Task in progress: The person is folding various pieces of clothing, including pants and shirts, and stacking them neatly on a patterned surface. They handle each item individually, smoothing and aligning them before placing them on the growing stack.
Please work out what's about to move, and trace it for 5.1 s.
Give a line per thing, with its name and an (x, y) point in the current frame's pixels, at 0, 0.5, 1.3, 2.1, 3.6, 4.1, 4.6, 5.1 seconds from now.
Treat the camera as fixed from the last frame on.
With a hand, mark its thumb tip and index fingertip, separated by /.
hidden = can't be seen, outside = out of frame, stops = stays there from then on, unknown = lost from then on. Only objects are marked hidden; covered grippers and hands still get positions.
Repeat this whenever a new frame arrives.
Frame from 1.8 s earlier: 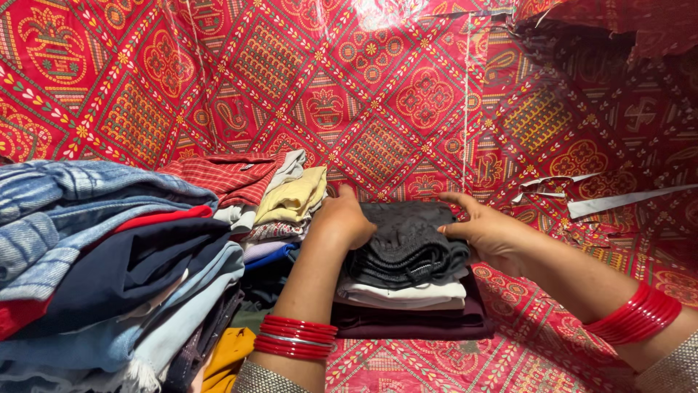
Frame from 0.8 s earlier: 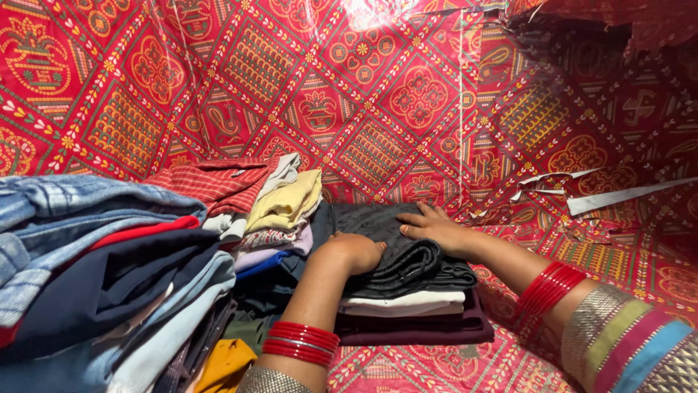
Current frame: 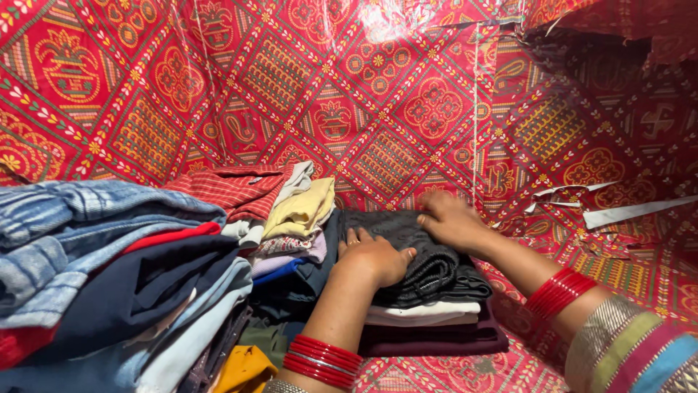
red checked shirt: (234, 192) (234, 192) (201, 188) (314, 137) (398, 237) (393, 244) (403, 248) (403, 245)
left hand: (414, 250)/(376, 240) (410, 253)/(385, 253) (405, 258)/(385, 255) (341, 183)/(368, 178) (366, 228)/(352, 212) (352, 230)/(354, 222) (365, 241)/(363, 236) (421, 244)/(404, 231)
right hand: (422, 224)/(423, 202) (306, 180)/(293, 154) (234, 198)/(210, 185) (368, 109)/(331, 91) (458, 252)/(419, 239) (443, 248)/(421, 237) (466, 263)/(447, 258) (407, 199)/(387, 193)

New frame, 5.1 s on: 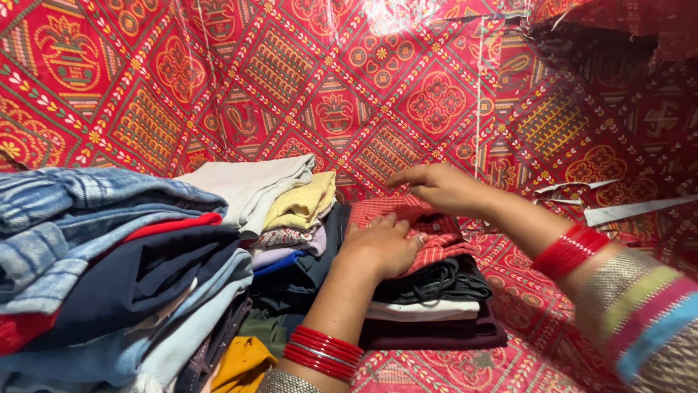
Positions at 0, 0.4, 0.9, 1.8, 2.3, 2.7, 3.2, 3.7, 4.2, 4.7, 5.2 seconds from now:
off-white folded garment: (251, 187) (251, 187) (251, 187) (251, 187) (227, 182) (222, 169) (216, 178) (270, 115) (396, 145) (422, 184) (418, 238)
left hand: (423, 235)/(406, 222) (425, 240)/(410, 226) (418, 228)/(395, 218) (412, 233)/(390, 226) (421, 257)/(400, 230) (420, 256)/(404, 219) (419, 243)/(395, 221) (414, 236)/(389, 232) (340, 168)/(357, 157) (367, 169)/(363, 146) (359, 223)/(349, 214)
right hand: (411, 190)/(390, 184) (387, 211)/(375, 212) (406, 192)/(391, 204) (297, 154)/(296, 157) (273, 148)/(274, 165) (272, 144)/(260, 151) (251, 163)/(256, 165) (306, 25)/(304, 41) (421, 53)/(403, 63) (449, 130)/(432, 134) (445, 219)/(439, 215)

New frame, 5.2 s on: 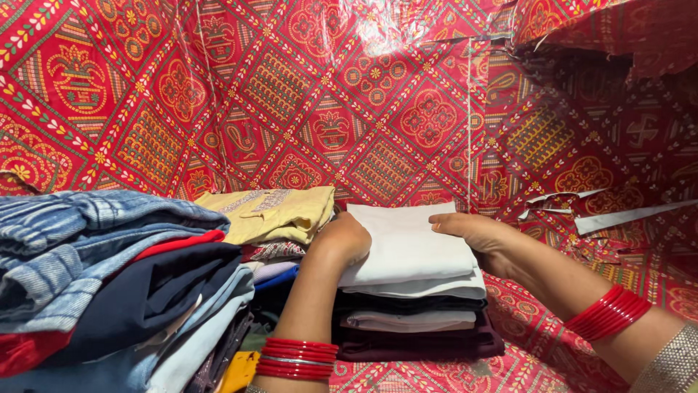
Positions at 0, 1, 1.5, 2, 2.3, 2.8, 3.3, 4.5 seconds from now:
blue denim pants: (87, 242) (87, 242) (87, 242) (87, 242) (87, 242) (87, 242) (87, 242) outside
left hand: (351, 234)/(342, 225) (360, 240)/(355, 241) (405, 220)/(385, 221) (429, 244)/(393, 230) (426, 244)/(390, 233) (427, 243)/(390, 234) (393, 208)/(391, 211) (169, 242)/(136, 220)
right hand: (435, 227)/(430, 223) (432, 213)/(436, 201) (421, 204)/(416, 188) (388, 234)/(382, 222) (375, 213)/(367, 198) (384, 207)/(371, 212) (423, 171)/(404, 163) (444, 178)/(427, 164)

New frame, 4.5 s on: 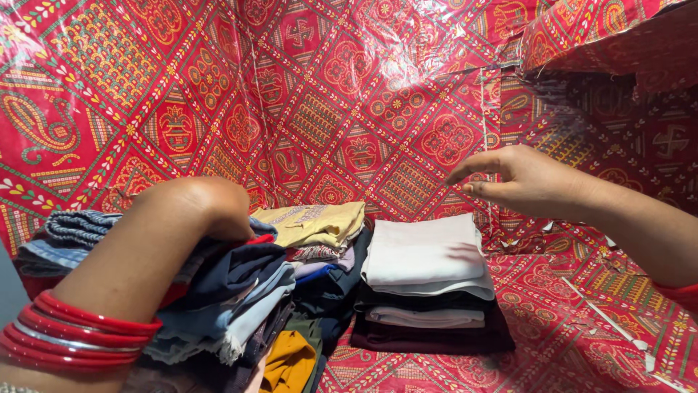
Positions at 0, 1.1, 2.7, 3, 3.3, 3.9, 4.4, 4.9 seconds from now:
blue denim pants: (115, 238) (175, 221) (216, 117) (311, 154) (404, 185) (441, 195) (437, 243) (441, 239)
left hand: (251, 242)/(227, 227) (189, 171)/(190, 167) (214, 114)/(186, 88) (341, 64)/(324, 57) (426, 113)/(427, 121) (399, 175)/(409, 179) (408, 219)/(400, 221) (397, 223)/(393, 221)
right hand: (462, 191)/(448, 179) (446, 201)/(431, 193) (250, 63)/(245, 64) (346, 34)/(314, 97) (408, 110)/(393, 135) (464, 165)/(455, 170) (463, 220)/(455, 231) (464, 223)/(467, 222)

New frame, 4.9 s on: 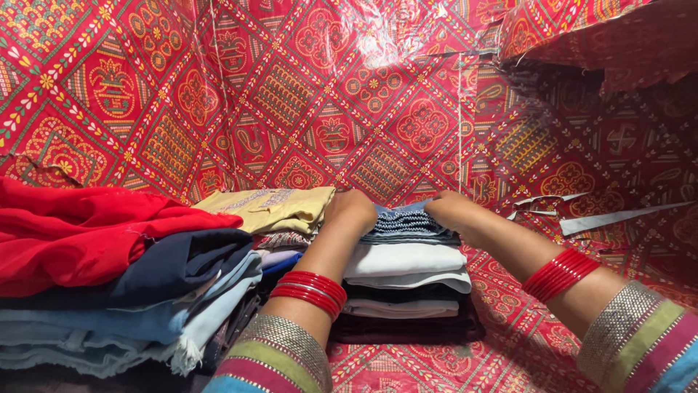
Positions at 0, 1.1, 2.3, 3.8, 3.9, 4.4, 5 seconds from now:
blue denim pants: (407, 224) (396, 228) (396, 228) (398, 213) (399, 203) (395, 221) (403, 173)
bright red garment: (93, 231) (93, 231) (143, 176) (333, 143) (338, 141) (396, 163) (417, 202)
left hand: (360, 207)/(356, 205) (343, 157)/(336, 153) (133, 175)/(136, 138) (320, 128)/(314, 108) (324, 125)/(319, 105) (363, 140)/(368, 131) (399, 185)/(403, 187)
right hand: (428, 209)/(430, 208) (341, 181)/(339, 179) (156, 207)/(144, 132) (420, 191)/(399, 183) (424, 167)/(409, 160) (408, 132)/(404, 132) (414, 134)/(400, 133)

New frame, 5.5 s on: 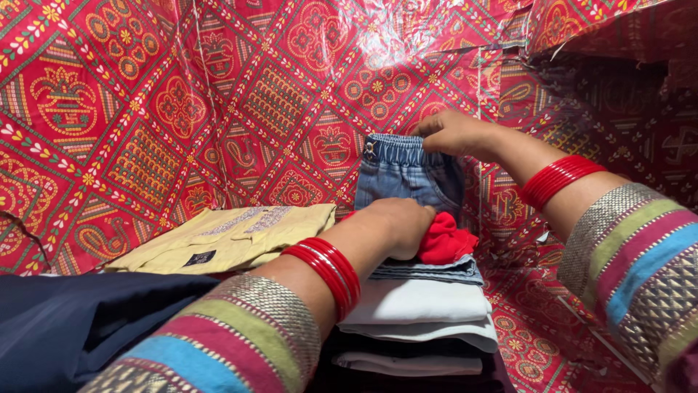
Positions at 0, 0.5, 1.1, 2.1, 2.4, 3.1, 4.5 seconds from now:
blue denim pants: (412, 196) (416, 207) (411, 232) (427, 251) stops
bright red garment: (436, 240) (425, 243) (401, 255) (447, 259) (461, 260) stops
navy blue garment: (82, 322) (82, 322) (82, 322) (82, 322) (82, 322) (82, 322) (35, 339)
left hand: (413, 236)/(427, 217) (402, 275)/(389, 254) (359, 256)/(383, 203) (414, 274)/(386, 248) (426, 275)/(383, 228) (429, 278)/(406, 256) outside/(71, 351)
right hand: (427, 150)/(407, 145) (435, 185)/(401, 170) (430, 260)/(397, 200) (456, 238)/(423, 232) (459, 206)/(445, 229) (409, 226)/(403, 240) (94, 392)/(90, 294)

